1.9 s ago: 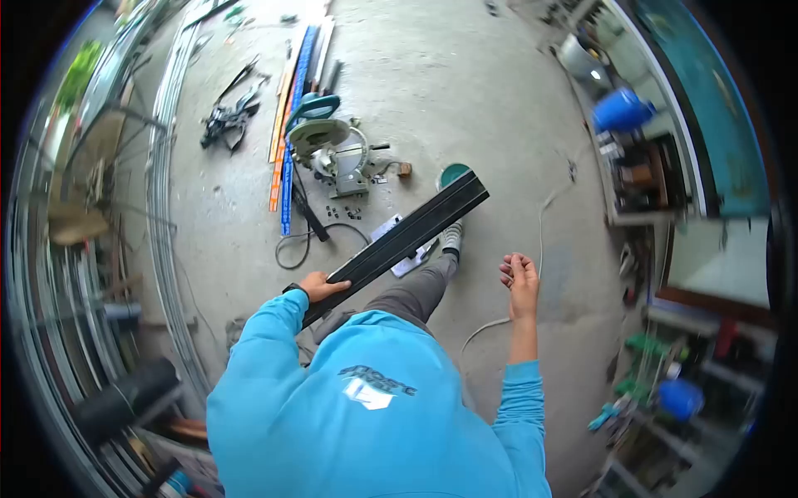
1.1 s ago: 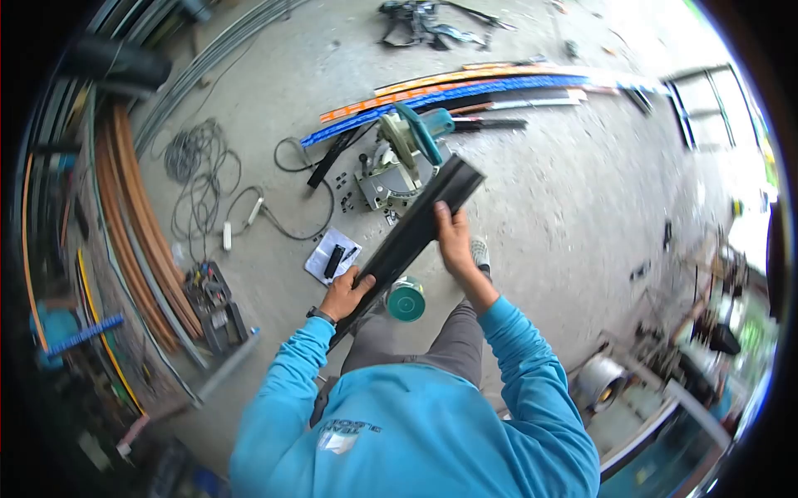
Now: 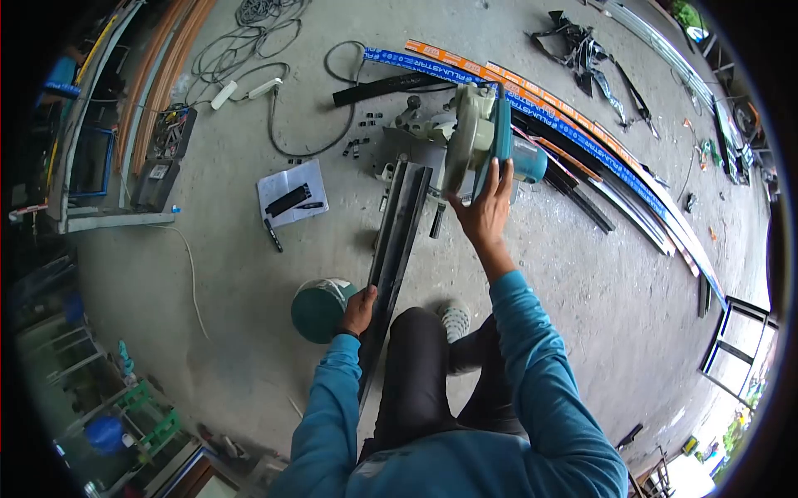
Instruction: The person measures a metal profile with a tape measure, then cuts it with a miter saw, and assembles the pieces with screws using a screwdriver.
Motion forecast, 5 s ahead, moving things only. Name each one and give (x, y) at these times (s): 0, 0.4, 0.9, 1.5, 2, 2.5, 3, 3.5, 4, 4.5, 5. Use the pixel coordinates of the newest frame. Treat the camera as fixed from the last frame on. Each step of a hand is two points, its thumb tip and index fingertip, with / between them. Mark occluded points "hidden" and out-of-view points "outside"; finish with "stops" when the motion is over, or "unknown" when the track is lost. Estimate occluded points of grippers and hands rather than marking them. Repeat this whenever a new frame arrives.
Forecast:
long black metal profile: (387, 274) (396, 262) (419, 261) (422, 264) (434, 262) stops
miter saw with teal handle: (461, 147) (463, 138) (469, 131) stops
left hand: (372, 286)/(374, 297) (383, 272)/(387, 281) (414, 274)/(407, 277) (418, 275)/(412, 280) (431, 272)/(421, 278) stops
right hand: (454, 192)/(498, 158) (461, 179)/(511, 138) (477, 99)/(533, 64) (480, 93)/(538, 65) (482, 96)/(540, 64) (478, 105)/(537, 68) (480, 95)/(536, 68) (479, 108)/(534, 80) stops

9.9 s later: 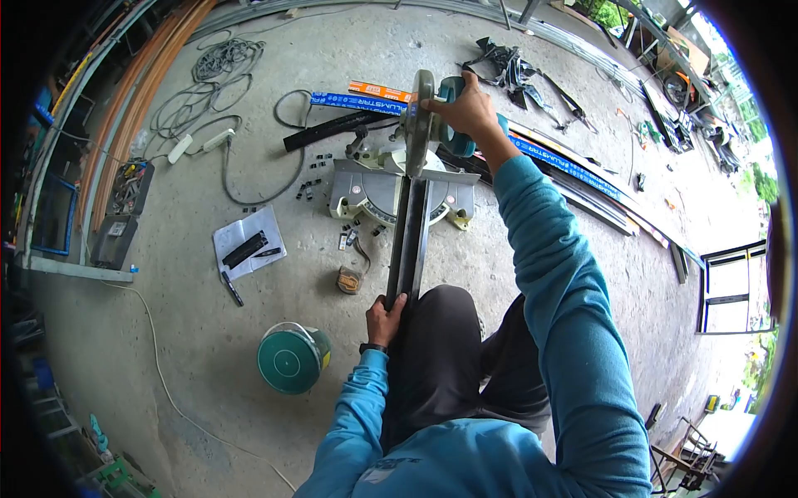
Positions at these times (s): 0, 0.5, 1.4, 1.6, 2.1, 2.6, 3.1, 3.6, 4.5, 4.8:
long black metal profile: (404, 280) (405, 279) (406, 277) (405, 277) (406, 278) (405, 278) (405, 278) (406, 277) (329, 332) (314, 296)
left hand: (404, 296)/(391, 304) (406, 295)/(392, 302) (406, 294)/(392, 301) (406, 294)/(392, 302) (406, 293)/(392, 303) (405, 293)/(393, 302) (405, 293)/(392, 302) (405, 293)/(392, 300) (337, 314)/(329, 316) (315, 315)/(312, 309)

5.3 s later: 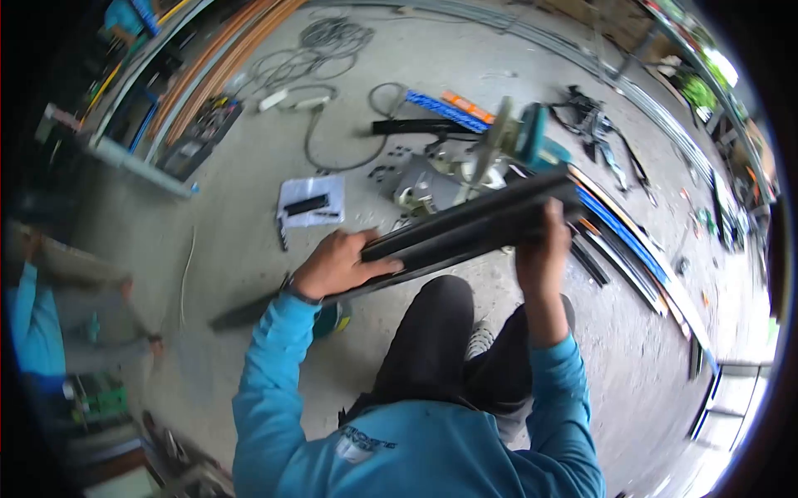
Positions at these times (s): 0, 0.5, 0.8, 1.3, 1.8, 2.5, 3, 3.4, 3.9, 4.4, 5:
long black metal profile: (405, 255) (412, 250) (423, 263) (414, 208) (399, 76) (238, 75) (213, 61) (201, 67) (187, 65) (192, 64) (182, 91)
left hand: (397, 266)/(378, 248) (405, 253)/(385, 232) (429, 292)/(433, 243) (424, 230)/(433, 184) (423, 117)/(465, 67) (231, 111)/(282, 83) (208, 92)/(255, 61) (200, 94)/(245, 61) (190, 108)/(234, 72) (191, 105)/(236, 72) (186, 113)/(220, 79)
right hand: (539, 216)/(543, 193) (643, 264)/(635, 250) (637, 272)/(629, 260) (651, 234)/(654, 229) (704, 255)/(699, 248) (512, 218)/(524, 221) (494, 193)/(513, 193) (511, 156)/(529, 152) (498, 76)/(511, 83) (481, 70)/(501, 82) (476, 67)/(497, 68)

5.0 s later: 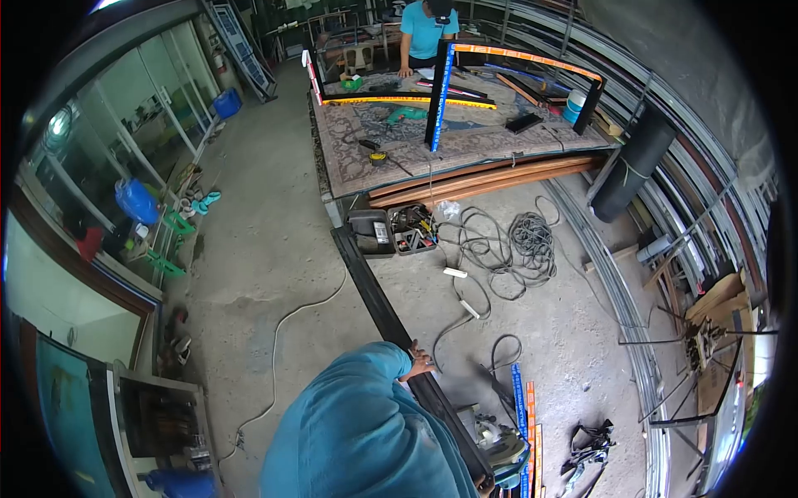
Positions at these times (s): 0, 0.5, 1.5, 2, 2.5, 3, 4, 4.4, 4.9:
long black metal profile: (409, 355) (396, 358) (389, 356) (405, 367) (420, 357) (523, 241) stops
tape measure with yellow blade: (419, 438) (419, 438) (419, 438) (419, 438) (415, 436) (429, 415) (405, 72) outside (445, 15)
left hand: (401, 378)/(429, 369) (386, 375)/(414, 363) (373, 373)/(393, 357) (394, 362)/(411, 356) (410, 359)/(422, 347) (436, 407)/(435, 409) (420, 68)/(432, 63) outside (466, 13)/(467, 14)
right hand: (483, 476)/(492, 477) (487, 462)/(498, 461) (434, 444)/(444, 447) (427, 436)/(433, 441) (406, 435)/(420, 435) (431, 409)/(435, 408) (511, 214)/(514, 215) (452, 152)/(454, 152) (439, 148)/(439, 151)

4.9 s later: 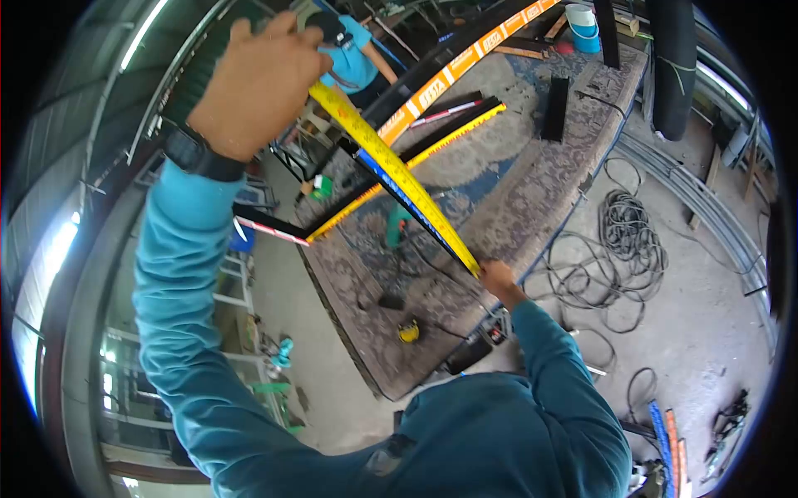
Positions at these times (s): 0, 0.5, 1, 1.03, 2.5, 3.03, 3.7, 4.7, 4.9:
tape measure with yellow blade: (302, 77) (299, 82) outside outside outside outside outside stops
left hand: (300, 70)/(309, 69) (292, 77)/(303, 72) outside outside outside outside outside outside outside
right hand: (479, 271)/(482, 271) (479, 272)/(482, 269) (556, 229)/(555, 224) (564, 220)/(563, 216) (626, 63)/(627, 64) (634, 63)/(635, 62) (625, 67)/(624, 62) (611, 27)/(612, 25) (611, 25)/(611, 24)

